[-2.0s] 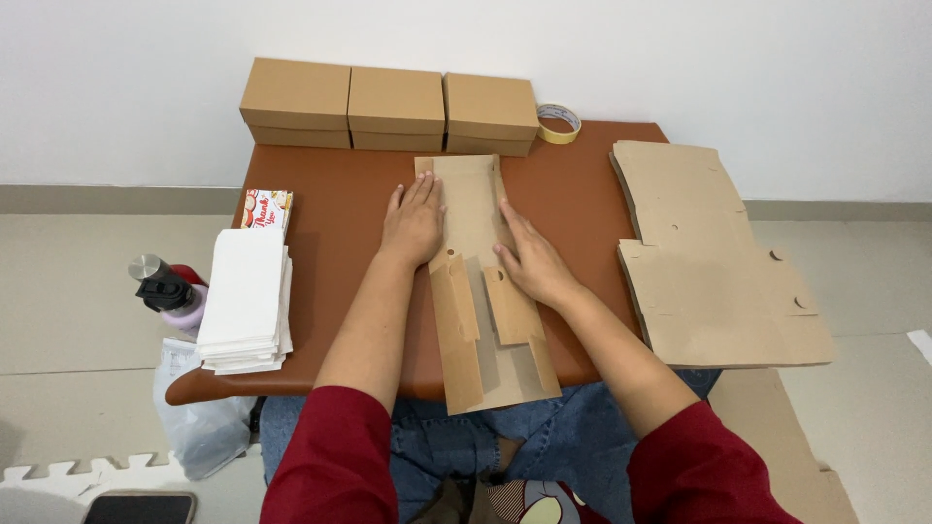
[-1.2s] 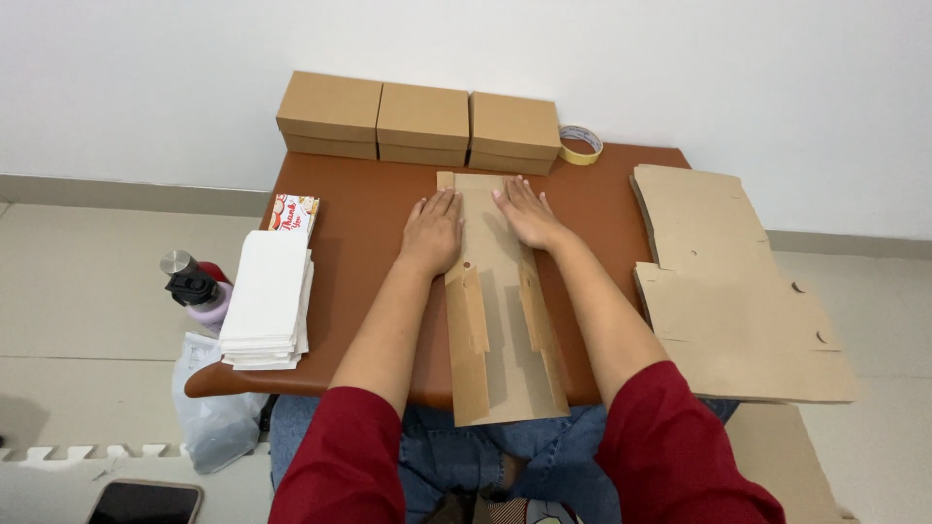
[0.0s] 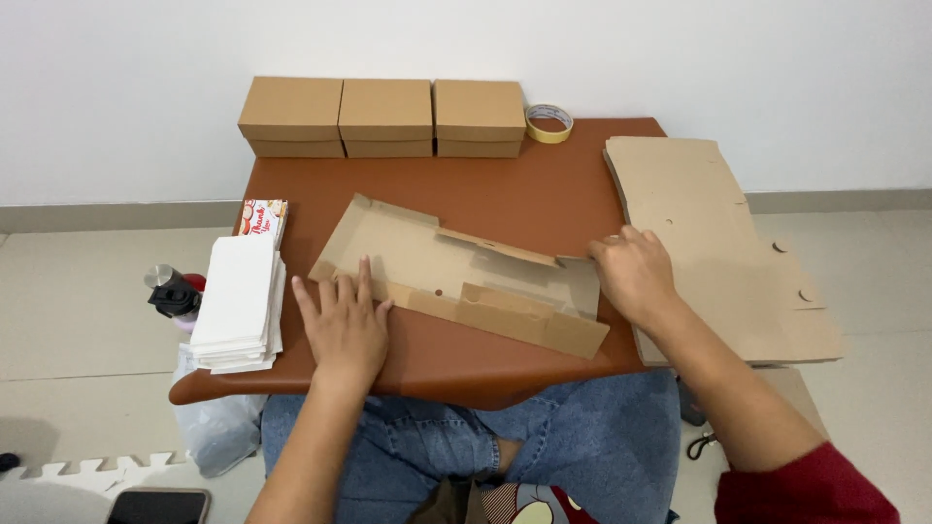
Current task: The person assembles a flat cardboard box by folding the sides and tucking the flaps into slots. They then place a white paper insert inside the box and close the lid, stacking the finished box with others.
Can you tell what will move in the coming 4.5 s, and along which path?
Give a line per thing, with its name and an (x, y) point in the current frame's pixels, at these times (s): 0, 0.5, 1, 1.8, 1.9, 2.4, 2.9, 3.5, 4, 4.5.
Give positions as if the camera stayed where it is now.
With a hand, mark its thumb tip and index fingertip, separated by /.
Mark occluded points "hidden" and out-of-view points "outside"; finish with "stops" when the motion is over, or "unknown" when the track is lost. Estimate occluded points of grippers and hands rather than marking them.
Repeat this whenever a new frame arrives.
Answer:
brown cardboard clamshell box: (459, 274) (445, 268) (441, 275) (441, 269) (440, 267) (439, 264) (449, 268) (485, 280) (503, 248) (491, 251)
left hand: (388, 303)/(362, 257) (414, 316)/(382, 273) (530, 294)/(528, 288) (548, 320)/(534, 334) (546, 321)/(532, 335) (545, 307)/(531, 319) (549, 324)/(549, 312) (500, 352)/(514, 374) (451, 321)/(448, 303) (440, 346)/(437, 349)
right hand: (614, 260)/(606, 269) (582, 214)/(587, 205) (598, 307)/(598, 303) (551, 300)/(556, 304) (554, 297)/(558, 303) (542, 290)/(546, 300) (558, 310)/(555, 315) (617, 323)/(602, 326) (501, 332)/(492, 328) (476, 302)/(456, 301)

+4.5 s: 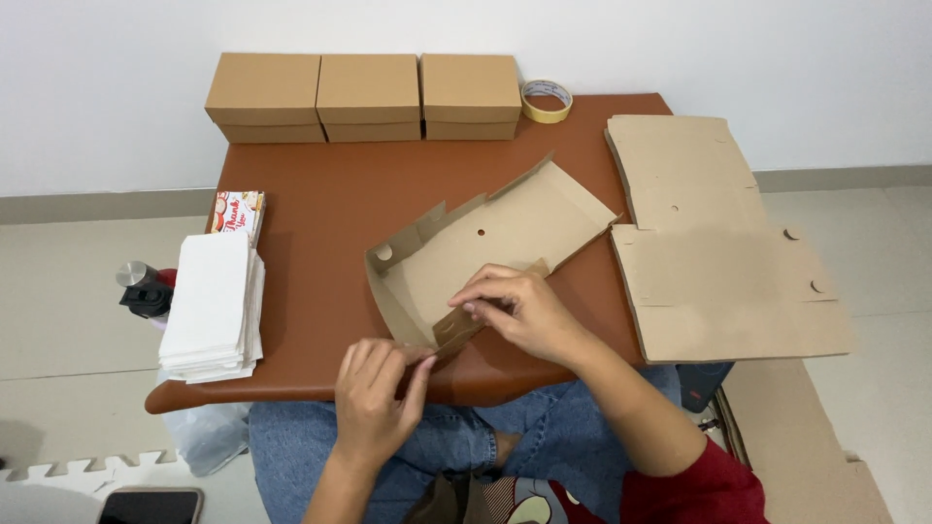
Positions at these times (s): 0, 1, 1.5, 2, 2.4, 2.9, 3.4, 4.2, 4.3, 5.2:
brown cardboard clamshell box: (484, 250) (492, 247) (494, 245) (494, 242) (493, 234) (476, 241) (466, 246) (443, 245) (442, 243) (457, 248)
left hand: (429, 356)/(426, 358) (446, 317)/(444, 317) (454, 309)/(453, 317) (454, 331)/(452, 322) (459, 342)/(446, 328) (427, 324)/(421, 324) (457, 309)/(463, 303) (439, 312)/(441, 317) (437, 313)/(439, 317) (463, 324)/(467, 325)
right hand: (468, 306)/(446, 306) (462, 339)/(465, 348) (461, 329)/(469, 344) (462, 327)/(461, 333) (457, 314)/(439, 313) (484, 263)/(473, 272) (510, 283)/(509, 270) (516, 266)/(515, 254) (515, 269)/(513, 256) (469, 295)/(474, 303)

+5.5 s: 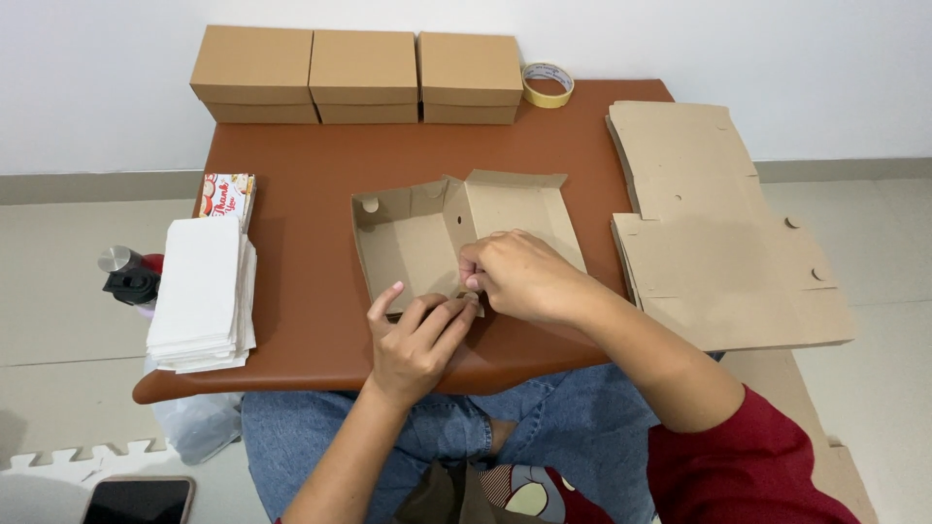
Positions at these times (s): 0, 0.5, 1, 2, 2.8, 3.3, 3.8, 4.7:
brown cardboard clamshell box: (459, 236) (455, 237) (470, 233) (476, 225) (467, 232) (462, 226) (470, 206) (459, 219)
left hand: (468, 313)/(473, 311) (464, 313)/(468, 314) (466, 317)/(466, 325) (446, 307)/(462, 276) (460, 296)/(452, 294) (393, 324)/(415, 309) (484, 323)/(517, 316) (439, 263)/(438, 264)
right hand: (471, 282)/(481, 291) (474, 280)/(474, 295) (475, 290)/(466, 299) (485, 284)/(448, 267) (475, 306)/(458, 281) (540, 227)/(517, 225) (516, 322)/(512, 273) (540, 290)/(534, 287)

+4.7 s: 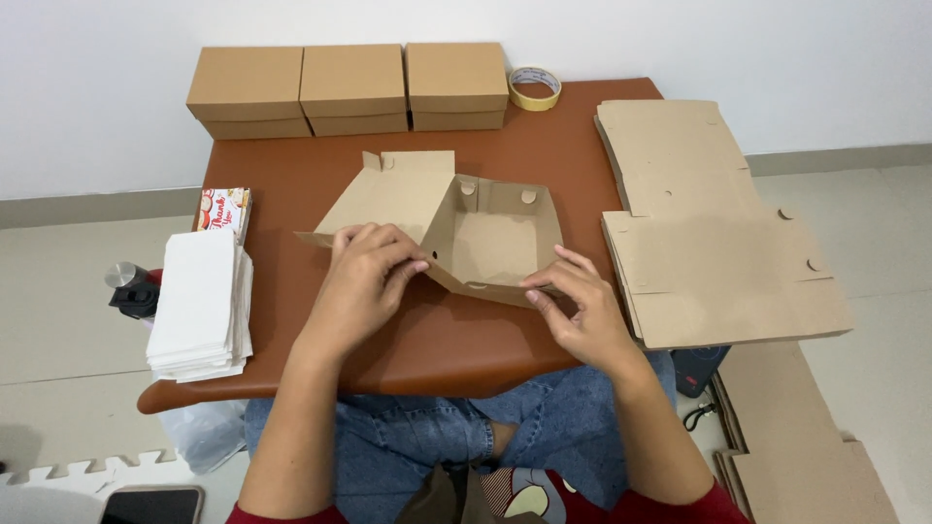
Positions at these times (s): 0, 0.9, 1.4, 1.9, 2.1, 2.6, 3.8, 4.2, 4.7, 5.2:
brown cardboard clamshell box: (444, 226) (455, 231) (455, 229) (456, 223) (453, 221) (451, 230) (494, 248) stops
left hand: (426, 269)/(425, 270) (480, 284)/(473, 286) (479, 279)/(472, 283) (477, 292)/(478, 277) (462, 279)/(464, 274) (462, 306)/(467, 258) (426, 324)/(431, 318) (433, 318)/(444, 303) (426, 309)/(437, 308) (460, 343)/(446, 346)
right hand: (527, 293)/(520, 290) (482, 306)/(487, 317) (481, 299)/(488, 311) (491, 284)/(497, 296) (485, 283)/(488, 293) (495, 281)/(485, 279) (452, 334)/(451, 334) (455, 339)/(451, 340) (451, 330)/(453, 342) (474, 327)/(462, 330)

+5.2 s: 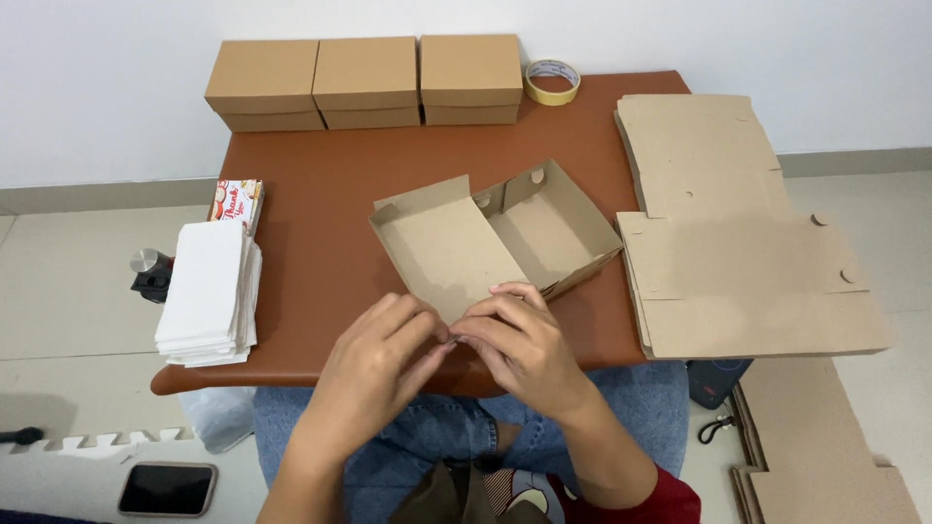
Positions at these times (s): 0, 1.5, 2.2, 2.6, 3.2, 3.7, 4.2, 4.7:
brown cardboard clamshell box: (495, 245) (494, 236) (481, 240) (480, 238) (476, 249) (471, 248) (464, 241) (458, 238)
left hand: (450, 343)/(435, 345) (579, 315)/(588, 291) (530, 299)/(528, 294) (543, 316)/(547, 316) (554, 332)/(551, 349) (547, 329)/(546, 345) (543, 327)/(537, 344) (528, 323)/(536, 298)
right hand: (467, 327)/(454, 329) (583, 315)/(583, 283) (570, 308)/(575, 307) (577, 293)/(586, 286) (569, 307)/(557, 303) (557, 313)/(553, 314) (555, 308)/(548, 318) (557, 302)/(550, 305)

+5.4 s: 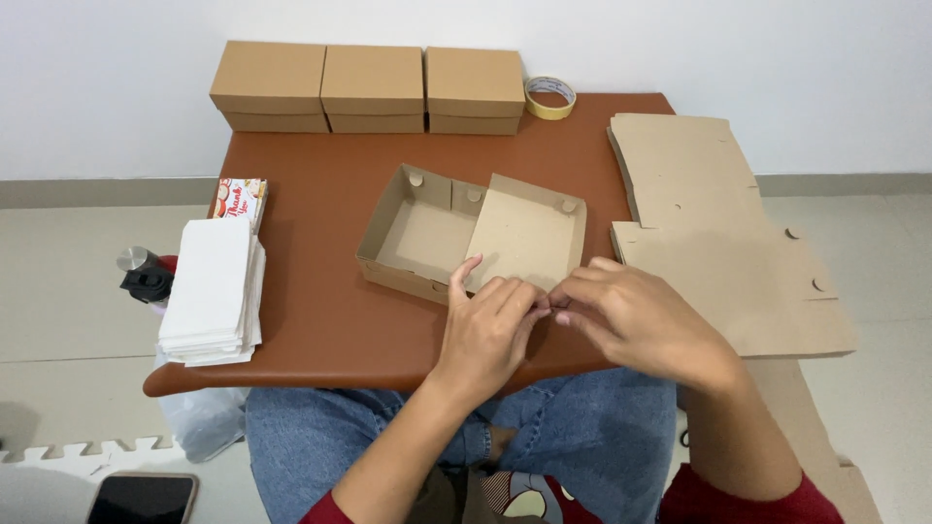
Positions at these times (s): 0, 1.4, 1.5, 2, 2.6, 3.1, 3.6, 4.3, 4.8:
brown cardboard clamshell box: (475, 239) (470, 223) stops
white paper insert: (207, 277) (207, 277) (207, 277) (207, 277) (208, 285) (180, 278) (445, 244) (473, 268) (471, 268)
left hand: (545, 312)/(543, 308) (424, 312)/(444, 294) (437, 319)/(446, 296) (224, 366)/(207, 343) (213, 363)/(204, 341) (224, 343)/(99, 327) (401, 258)/(388, 229) (439, 247)/(453, 237) (415, 176)/(394, 175)
right hand: (565, 316)/(556, 314) (523, 311)/(513, 300) (521, 311)/(513, 300) (291, 355)/(269, 349) (228, 335)/(218, 323) (234, 312)/(220, 308) (512, 248)/(491, 244) (495, 260)/(501, 260) (537, 183)/(539, 175)

